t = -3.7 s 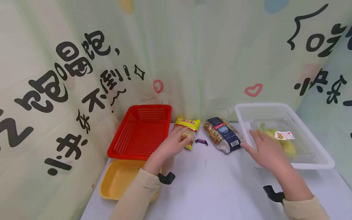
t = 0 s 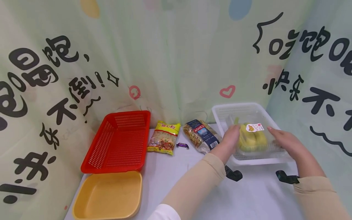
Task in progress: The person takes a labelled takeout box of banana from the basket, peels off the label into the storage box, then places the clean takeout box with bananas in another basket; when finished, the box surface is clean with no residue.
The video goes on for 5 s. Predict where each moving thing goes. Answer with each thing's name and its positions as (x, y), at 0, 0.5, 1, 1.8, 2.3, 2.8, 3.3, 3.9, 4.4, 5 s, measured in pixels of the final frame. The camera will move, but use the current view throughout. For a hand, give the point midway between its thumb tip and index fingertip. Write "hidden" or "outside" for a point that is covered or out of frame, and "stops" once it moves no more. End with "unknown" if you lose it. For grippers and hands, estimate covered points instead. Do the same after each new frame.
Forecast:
clear plastic takeout box of bananas: hidden (251, 126) (237, 126) (209, 134) (195, 143) (189, 147) (188, 153) (191, 159) (190, 160) (190, 154)
white banana sticker label: hidden (253, 119) (239, 119) (211, 127) (198, 137) (190, 141) (189, 147) (192, 152) (193, 153) (192, 147)

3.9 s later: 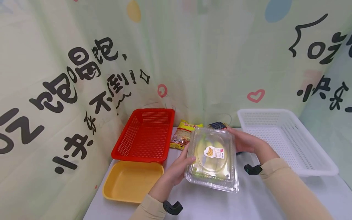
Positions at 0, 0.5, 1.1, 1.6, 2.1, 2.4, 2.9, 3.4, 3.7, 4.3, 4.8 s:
white banana sticker label: (215, 153) (215, 153) (215, 147) (211, 150) (207, 153) (206, 154) (207, 157) (208, 161) (210, 160) (211, 158) (208, 161)
left hand: (197, 147) (195, 146) (187, 144) (186, 145) (187, 146) (187, 146) (188, 147) (190, 149) (189, 146) (186, 145) (187, 149)
right hand: (226, 131) (230, 131) (239, 134) (240, 140) (238, 148) (237, 150) (237, 143) (234, 142) (236, 141) (241, 145) (238, 149)

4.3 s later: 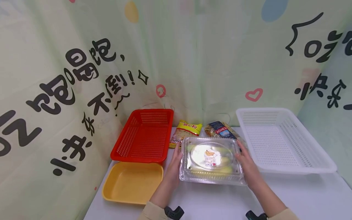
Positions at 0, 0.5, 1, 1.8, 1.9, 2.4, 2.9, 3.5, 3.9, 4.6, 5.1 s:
clear plastic takeout box of bananas: (211, 161) (209, 164) (206, 166) (207, 174) stops
white banana sticker label: (210, 158) (208, 161) (204, 162) (205, 170) stops
left hand: (185, 145) (186, 149) (184, 150) (186, 158) stops

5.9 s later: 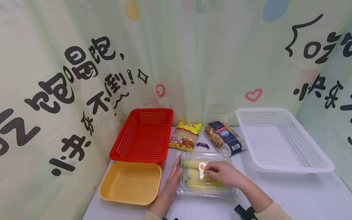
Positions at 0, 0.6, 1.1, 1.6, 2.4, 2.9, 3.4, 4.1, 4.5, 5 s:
white banana sticker label: (202, 170) (203, 170) (203, 169) (203, 166) (203, 164) (203, 162) (204, 161) (207, 163) stops
right hand: (209, 172) (209, 172) (211, 169) (208, 165) (209, 164) (210, 162) stops

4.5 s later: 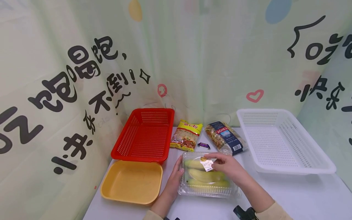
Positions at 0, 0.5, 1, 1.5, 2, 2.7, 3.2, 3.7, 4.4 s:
white banana sticker label: (207, 163) (208, 164) (206, 164) (206, 164) (206, 164) (206, 164) (206, 164) (206, 164) (195, 155)
yellow plastic storage tray: (132, 182) (132, 182) (132, 182) (132, 182) (132, 182) (136, 182) (142, 183) stops
right hand: (211, 160) (212, 160) (211, 161) (211, 161) (211, 161) (211, 161) (211, 161) (211, 161) (200, 153)

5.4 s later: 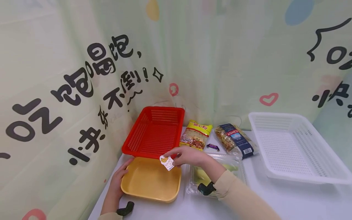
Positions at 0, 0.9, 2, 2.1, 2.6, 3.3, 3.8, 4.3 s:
white banana sticker label: (167, 162) (144, 173) (144, 180) (144, 179) stops
right hand: (173, 160) (152, 170) (151, 177) (151, 177) (152, 176) (153, 178) (155, 175) (157, 175)

